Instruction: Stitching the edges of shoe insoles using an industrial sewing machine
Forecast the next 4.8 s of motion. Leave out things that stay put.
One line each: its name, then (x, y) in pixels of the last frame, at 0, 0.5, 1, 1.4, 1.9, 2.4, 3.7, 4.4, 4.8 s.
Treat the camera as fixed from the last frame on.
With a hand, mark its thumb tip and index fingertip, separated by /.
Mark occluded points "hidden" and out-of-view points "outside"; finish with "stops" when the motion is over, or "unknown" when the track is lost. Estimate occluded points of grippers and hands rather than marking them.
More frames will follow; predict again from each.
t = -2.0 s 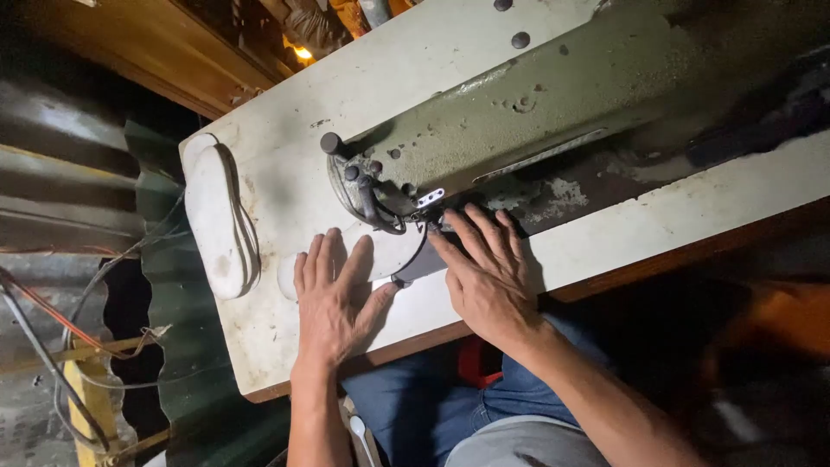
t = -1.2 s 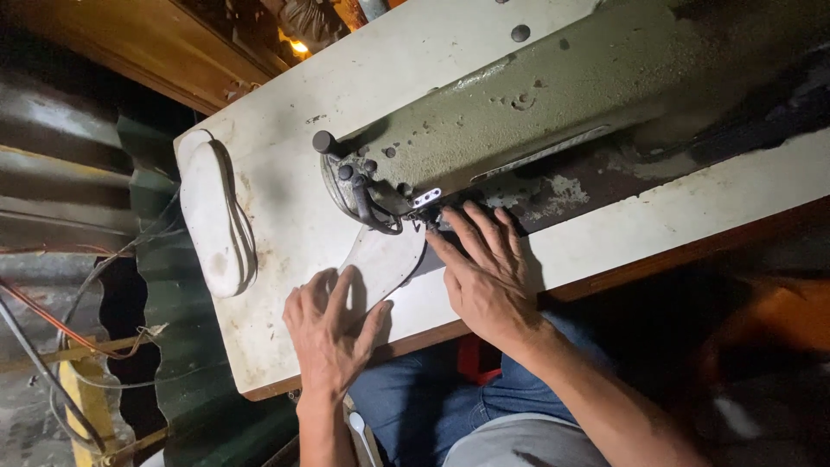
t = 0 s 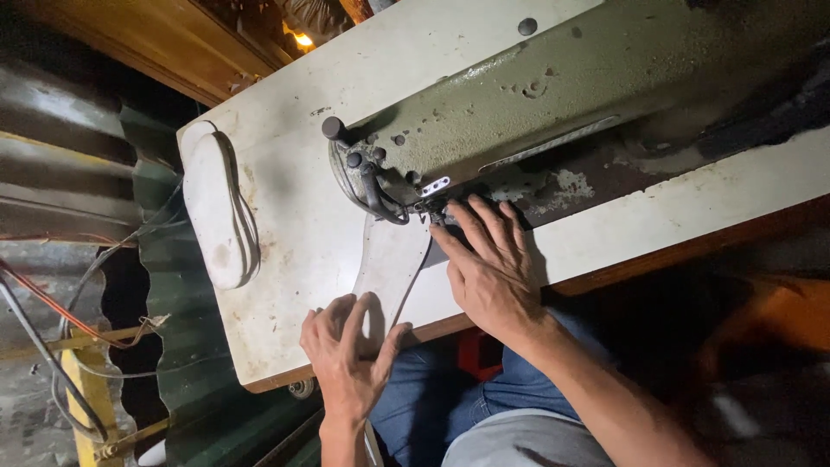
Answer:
white shoe insole: (388, 269) (390, 268) (391, 267) (393, 262) (398, 255) (401, 249) (402, 239) (401, 235) (400, 231)
left hand: (406, 330)/(368, 297) (398, 347)/(375, 318) (403, 348)/(382, 323) (402, 348)/(386, 322) (409, 344)/(406, 327) (421, 339)/(418, 325) (418, 313)/(419, 301) (417, 304)/(417, 292) (421, 298)/(413, 282)

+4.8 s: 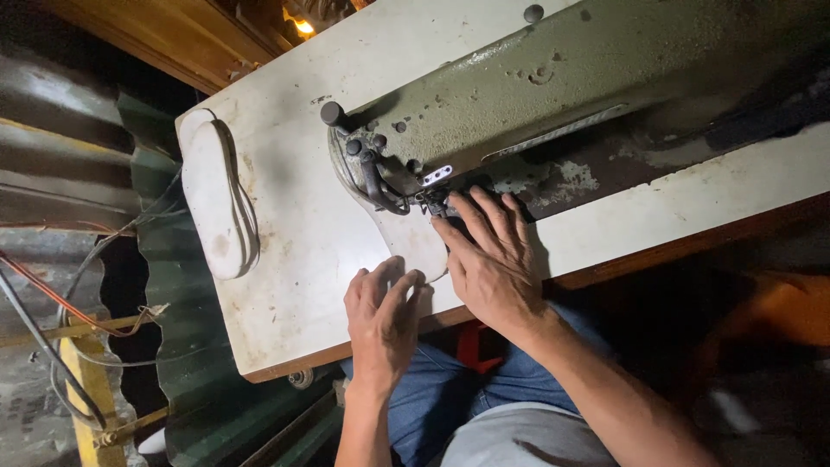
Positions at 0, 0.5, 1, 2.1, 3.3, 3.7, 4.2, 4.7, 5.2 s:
white shoe insole: (403, 222) (400, 216) (397, 212) (381, 183) (379, 177) (378, 176) (378, 175) (373, 175) (364, 176)
left hand: (424, 290)/(415, 273) (402, 280)/(405, 262) (416, 266)/(411, 254) (410, 256)/(399, 239) (404, 249)/(397, 234) (404, 249)/(396, 229) stops

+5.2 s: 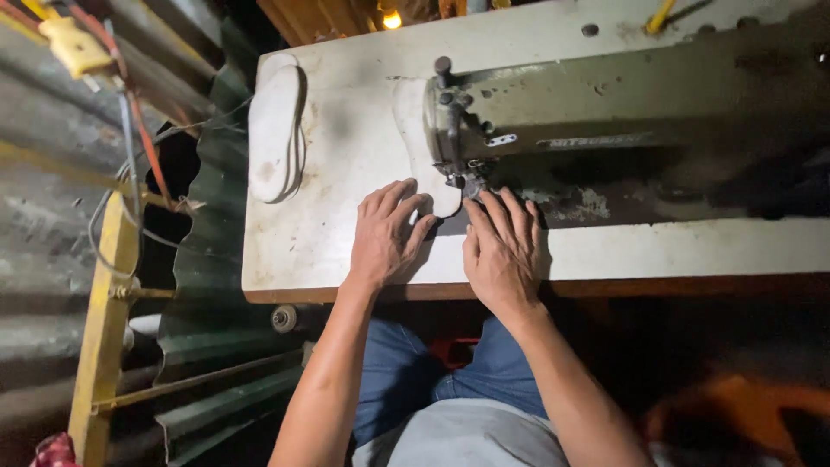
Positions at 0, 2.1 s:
right hand: (473, 225)/(467, 202) outside

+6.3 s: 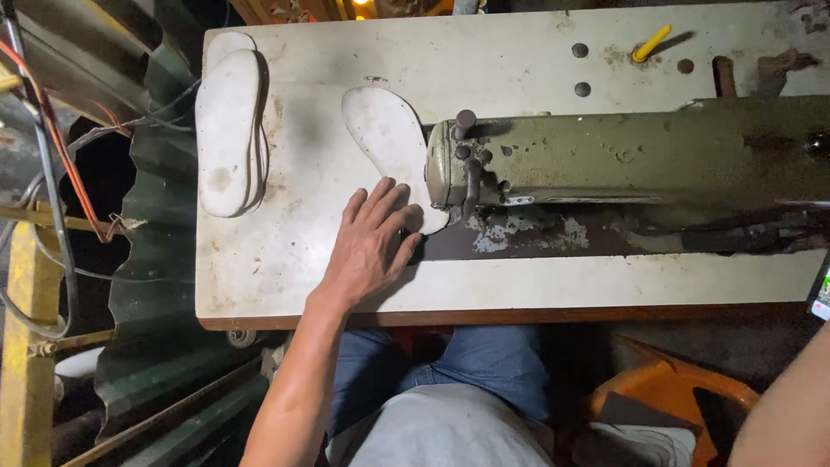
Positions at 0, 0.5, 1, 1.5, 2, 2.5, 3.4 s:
white shoe insole: (396, 156) (380, 164) (367, 190) (374, 216) (381, 250) (415, 267) (440, 261)
left hand: (426, 236)/(418, 212) (428, 236)/(415, 215) (425, 235)/(412, 214) (417, 241)/(394, 186) (388, 301)/(351, 249) (405, 358)/(384, 311) (448, 352)/(440, 322)

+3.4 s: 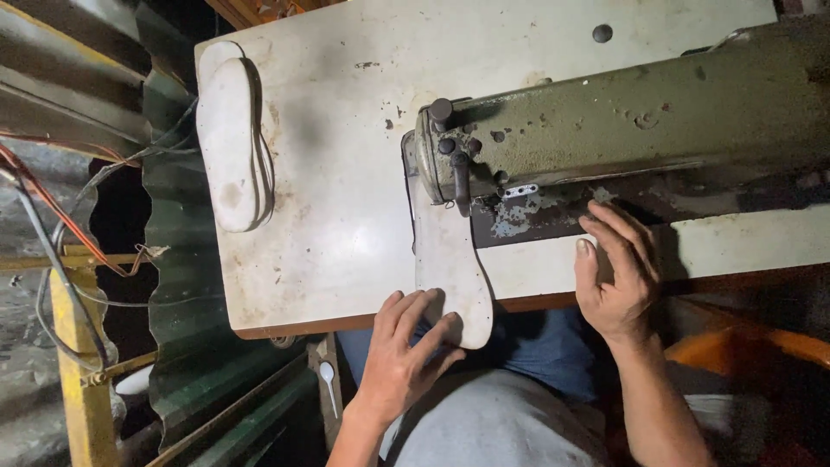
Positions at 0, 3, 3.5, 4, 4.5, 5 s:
white shoe insole: (446, 253) (433, 240) (438, 225) (444, 231) (453, 218) (451, 212)
left hand: (463, 347)/(451, 318) (453, 327)/(426, 272) (461, 313)/(432, 254) (463, 307)/(433, 251) (466, 299)/(437, 240) (459, 283)/(436, 232)

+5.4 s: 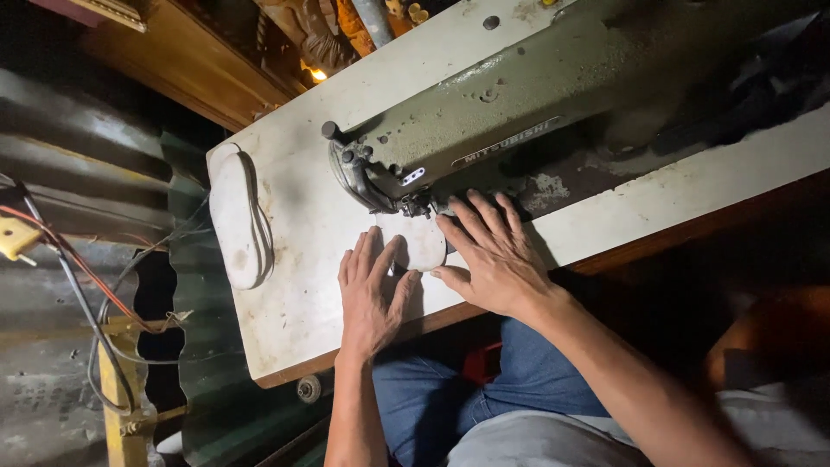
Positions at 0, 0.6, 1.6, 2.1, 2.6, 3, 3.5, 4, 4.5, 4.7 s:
white shoe insole: (402, 221) (395, 206) (364, 207) (390, 256) (423, 267) (425, 267) (426, 260) (427, 252) (426, 244) (426, 241)
left hand: (416, 273)/(399, 238) (370, 213)/(375, 194) (360, 230)/(361, 205) (412, 293)/(397, 275) (454, 346)/(426, 313) (449, 356)/(429, 327) (440, 344)/(428, 324) (442, 331)/(433, 318) (443, 323)/(432, 306) (441, 317)/(431, 300)
right hand: (438, 271)/(439, 222) (433, 256)/(439, 210) (437, 256)/(438, 214) (441, 257)/(439, 212) (454, 244)/(444, 216) stops

